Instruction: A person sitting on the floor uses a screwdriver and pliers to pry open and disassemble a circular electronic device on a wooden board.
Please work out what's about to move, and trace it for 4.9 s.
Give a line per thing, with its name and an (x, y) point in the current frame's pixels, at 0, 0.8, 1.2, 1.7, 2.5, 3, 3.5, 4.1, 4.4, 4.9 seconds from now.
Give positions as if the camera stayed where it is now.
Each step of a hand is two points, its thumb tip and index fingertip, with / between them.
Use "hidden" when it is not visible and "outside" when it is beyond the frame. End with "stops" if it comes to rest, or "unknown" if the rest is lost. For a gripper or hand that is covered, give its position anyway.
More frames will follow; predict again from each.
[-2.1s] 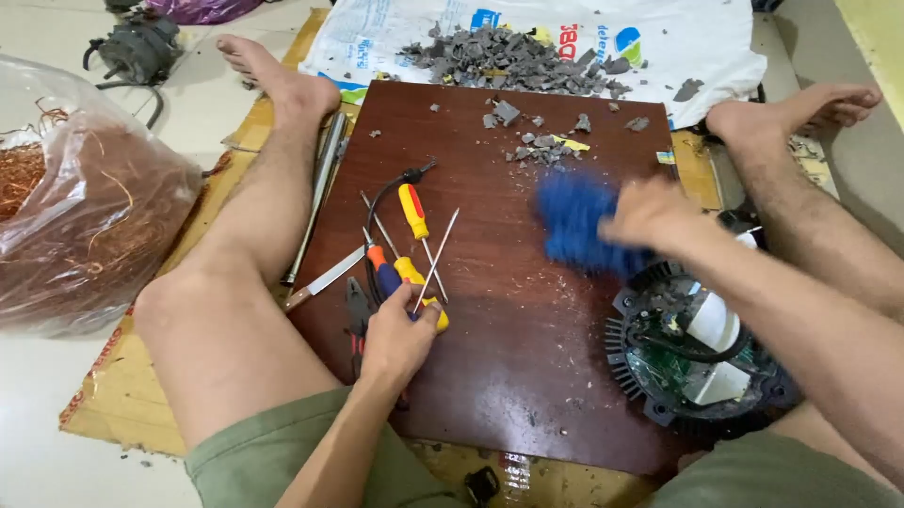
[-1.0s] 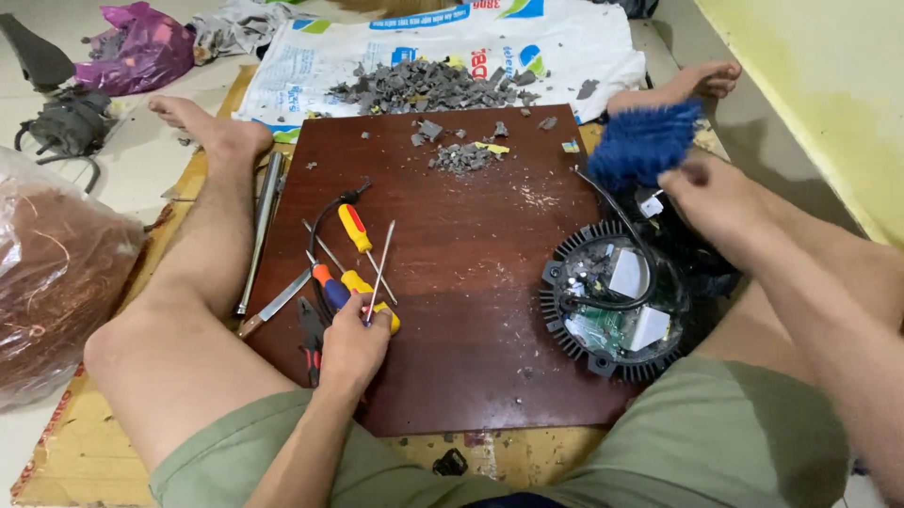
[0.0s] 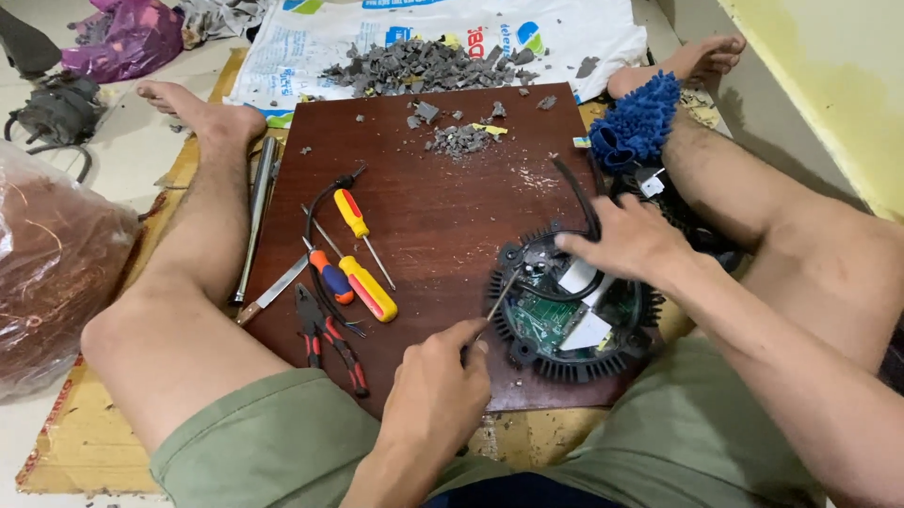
long flathead screwdriver with dark blue handle: (489, 316) (485, 313) (491, 301) (474, 290) (463, 312) (461, 318) (457, 317) hidden hidden hidden
left hand: (472, 349)/(487, 325) (462, 368)/(478, 319) (456, 357)/(487, 308) (461, 311)/(460, 304) (457, 328)/(439, 369) (455, 332)/(440, 373) (445, 343)/(442, 360) (455, 393)/(471, 372) (496, 355)/(504, 352) (514, 378)/(519, 365)
right hand: (555, 236)/(591, 201) (524, 217)/(545, 232) (527, 213)/(553, 235) (547, 205)/(565, 227) (559, 231)/(609, 192) (556, 252)/(557, 241) (509, 282)/(548, 206) (509, 299)/(514, 232) (506, 296)/(507, 236) (504, 294)/(506, 237)

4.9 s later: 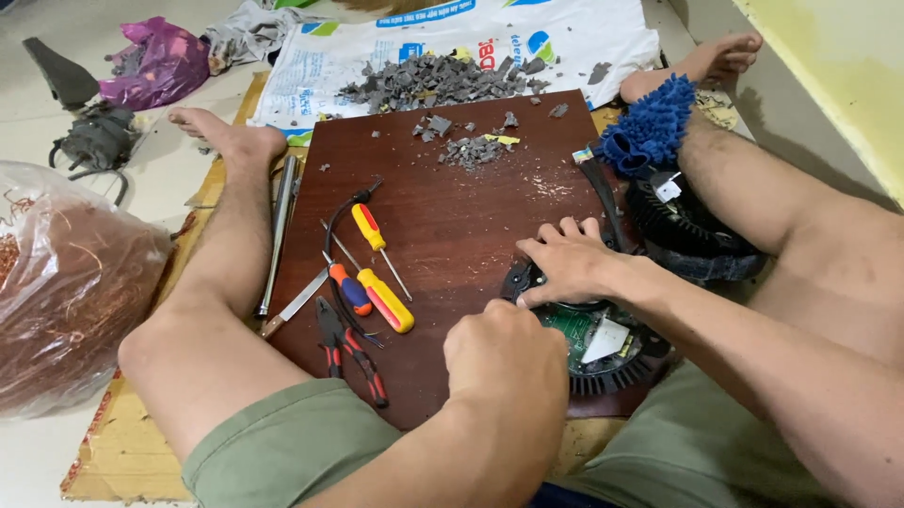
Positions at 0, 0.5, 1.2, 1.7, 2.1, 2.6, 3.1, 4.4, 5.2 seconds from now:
long flathead screwdriver with dark blue handle: hidden (483, 311) (456, 320) (493, 354) (504, 344) (523, 333) (534, 330) (510, 341) (467, 326)
round black finned device with green circuit board: (586, 317) (577, 320) (589, 325) (601, 325) (602, 325) (604, 318) (613, 306) (621, 299) (620, 297)
left hand: (528, 387)/(533, 374) (455, 317)/(456, 319) (431, 327)/(450, 328) (479, 380)/(495, 352) (486, 376)/(493, 373) (514, 385)/(512, 352) (525, 396)/(524, 333) (491, 376)/(503, 341) (462, 350)/(463, 331)
right hand: (517, 302)/(519, 246) (518, 298)/(530, 261) (544, 274)/(543, 261) (554, 318)/(561, 294) (546, 325)/(560, 322) (551, 319)/(565, 315) (563, 303)/(579, 302) (582, 280)/(578, 259) (566, 293)/(567, 278)

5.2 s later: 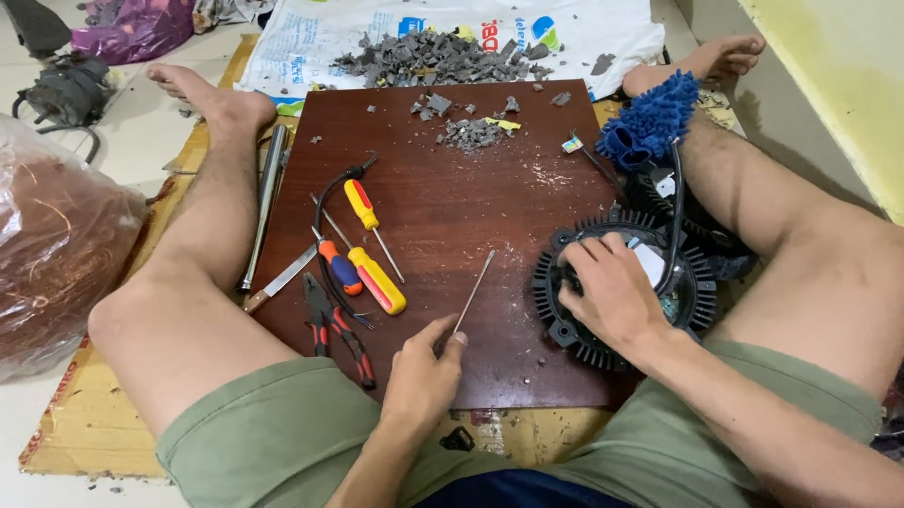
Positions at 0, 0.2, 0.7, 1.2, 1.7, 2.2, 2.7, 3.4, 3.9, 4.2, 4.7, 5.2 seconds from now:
right hand: (565, 283)/(567, 268) (568, 284)/(577, 268) (574, 306)/(588, 300) (587, 315)/(602, 316) (553, 272)/(562, 276) (580, 163)/(562, 195) (549, 297)/(551, 267) (542, 287)/(549, 274) (558, 265)/(563, 265) (573, 263)/(574, 262) (555, 270)/(564, 253) (549, 261)/(552, 258)

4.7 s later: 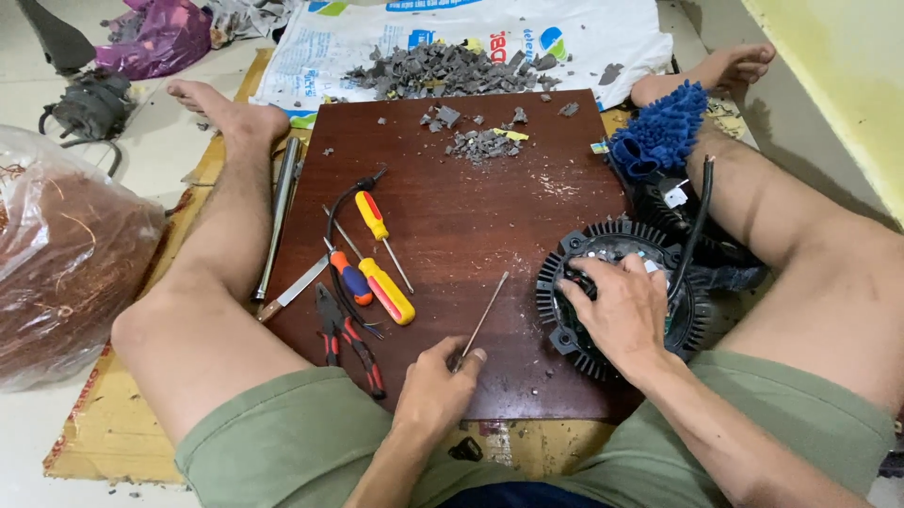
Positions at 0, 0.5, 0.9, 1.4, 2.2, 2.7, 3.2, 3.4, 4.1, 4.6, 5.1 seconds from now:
long flathead screwdriver with dark blue handle: (479, 327) (477, 329) (477, 329) (477, 329) (478, 328) (482, 328) (480, 328) (492, 333) (506, 348) (508, 339) (507, 332)
round black finned device with green circuit board: (623, 299) (618, 296) (613, 297) (612, 296) (622, 300) (622, 304) (618, 305) (620, 306) (582, 306) stops
left hand: (478, 352)/(472, 344) (475, 352)/(470, 345) (476, 352)/(472, 345) (476, 352)/(471, 346) (478, 351)/(471, 343) (480, 353)/(476, 346) (478, 352)/(476, 346) (485, 361)/(487, 336) (484, 389)/(491, 383) (475, 399)/(495, 354) (479, 383)/(488, 359)
right hand: (564, 282)/(572, 265) (557, 273)/(561, 270) (524, 308)/(547, 292) (546, 288)/(556, 299) (586, 285)/(588, 298) (608, 256)/(603, 273) (586, 193)/(593, 160) (577, 294)/(577, 220) (531, 272)/(572, 236) (528, 270)/(563, 227) (529, 268)/(562, 225)

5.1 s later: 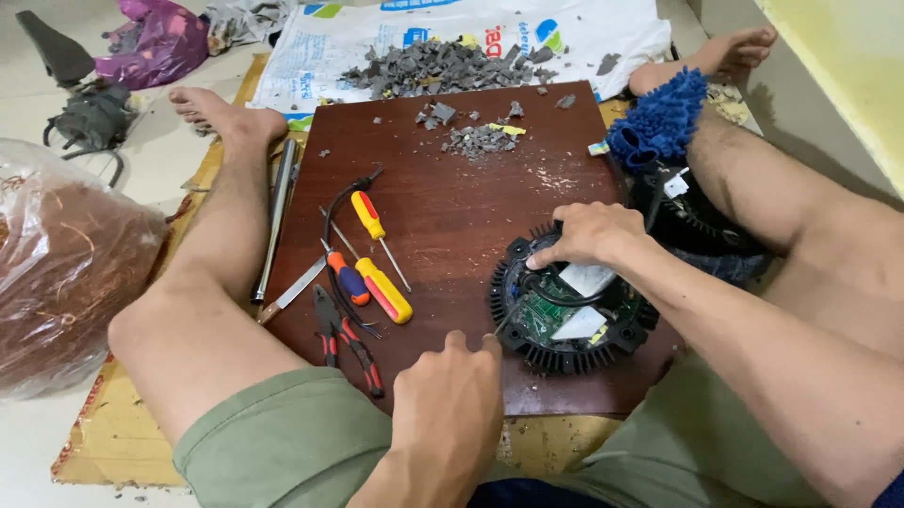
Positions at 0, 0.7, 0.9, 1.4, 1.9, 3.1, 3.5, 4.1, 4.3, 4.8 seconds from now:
long flathead screwdriver with dark blue handle: (500, 327) (478, 290) (469, 293) (492, 302) (502, 314) (524, 339) (518, 346) (513, 355) (511, 351) (505, 344)
round black finned device with green circuit board: (572, 298) (579, 297) (577, 292) (583, 290) (586, 289) (596, 289) (594, 287) stops
left hand: (472, 380)/(482, 356) (451, 294)/(469, 296) (446, 294)/(467, 292) (468, 317)/(485, 314) (465, 350)/(487, 344) (488, 388)/(504, 377) (486, 386)/(514, 358) (498, 381)/(512, 362) (495, 377)/(510, 356) (492, 371)/(501, 343)
right hand: (523, 263)/(557, 218) (520, 240)/(549, 231) (519, 236)/(544, 229) (520, 238)/(544, 229) (524, 243)/(553, 229) (572, 297)/(573, 259) (558, 298)/(559, 274) (560, 273)/(562, 256) (566, 268)/(574, 256) (568, 254)/(563, 242)

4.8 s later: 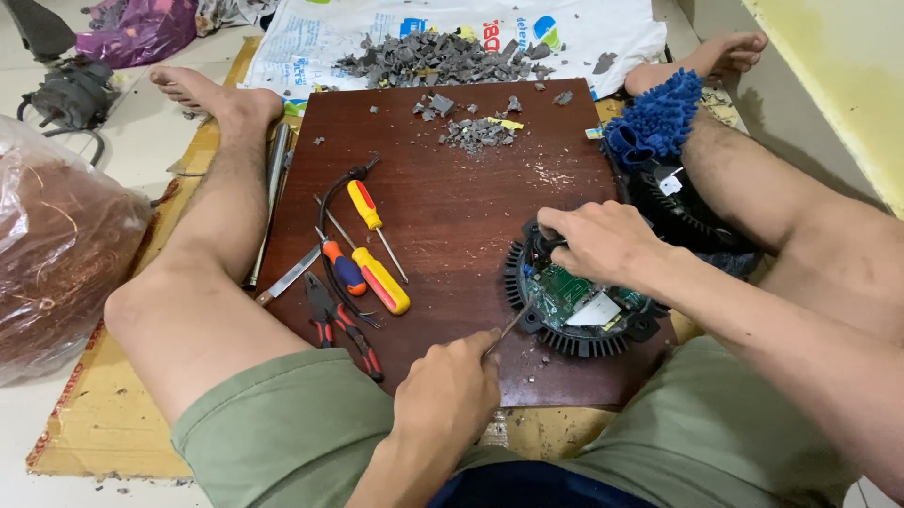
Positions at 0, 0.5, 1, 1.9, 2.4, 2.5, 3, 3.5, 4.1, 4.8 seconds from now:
long flathead screwdriver with dark blue handle: (503, 334) (508, 332) (503, 293) (473, 254) (511, 308) (504, 304) (494, 280) (485, 258) (487, 274) (489, 295)
left hand: (490, 361)/(499, 334) (499, 362)/(501, 345) (471, 343)/(479, 333) (458, 252)/(470, 255) (515, 315)/(519, 308) (491, 318)/(501, 323) (516, 317)/(522, 324) (469, 258)/(477, 266) (496, 323)/(494, 323) (488, 286)/(477, 297)
right hand: (565, 248)/(561, 236) (536, 190)/(547, 129) (531, 225)/(537, 202) (538, 214)/(540, 220) (549, 220)/(538, 213) (549, 219)/(538, 216) (545, 218)/(535, 213) (540, 215)/(540, 214) (548, 215)/(541, 212) (551, 222)/(543, 215)

